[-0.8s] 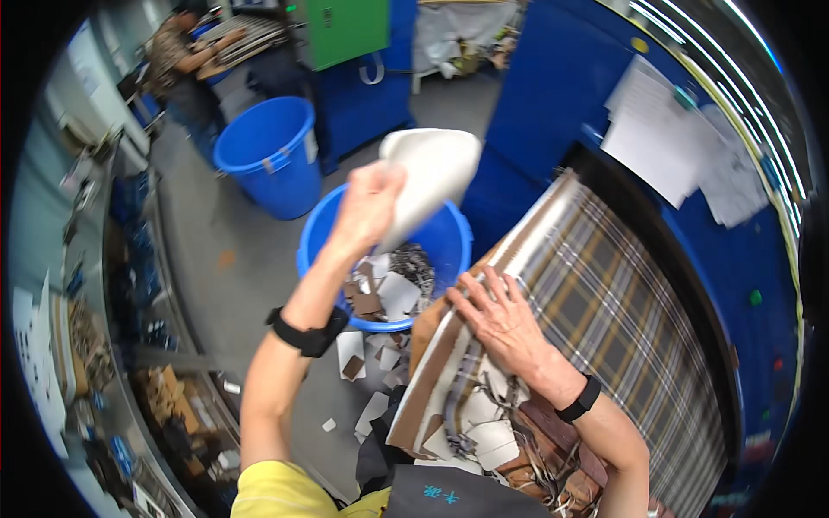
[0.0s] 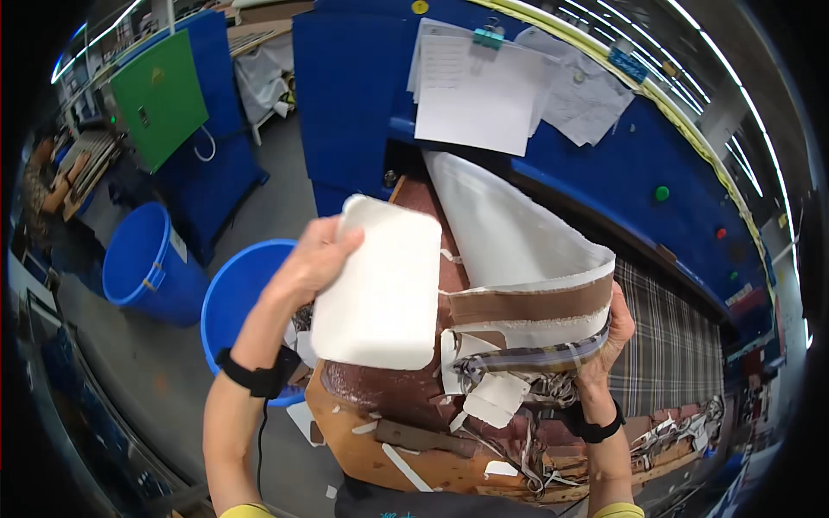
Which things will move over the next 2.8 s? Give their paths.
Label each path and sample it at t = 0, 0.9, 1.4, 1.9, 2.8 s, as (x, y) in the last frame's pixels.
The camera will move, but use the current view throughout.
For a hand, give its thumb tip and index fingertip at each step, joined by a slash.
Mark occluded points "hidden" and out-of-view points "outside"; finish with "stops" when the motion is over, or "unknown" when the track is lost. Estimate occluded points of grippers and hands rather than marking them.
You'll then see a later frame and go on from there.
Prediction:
layered plaid fabric stack: (589, 311) (578, 328) (571, 325) (574, 326) (538, 317)
flat brown cut piece: hidden (643, 426) (643, 426) (616, 427) (592, 367)
left hand: (364, 232)/(373, 234) (386, 230)/(386, 218) (370, 244)/(371, 231) (358, 258)/(361, 243) (378, 375)/(353, 320)
right hand: (568, 306)/(587, 271) (362, 370)/(358, 339) (617, 402)/(616, 406) (621, 420)/(624, 434) (606, 358)/(606, 359)

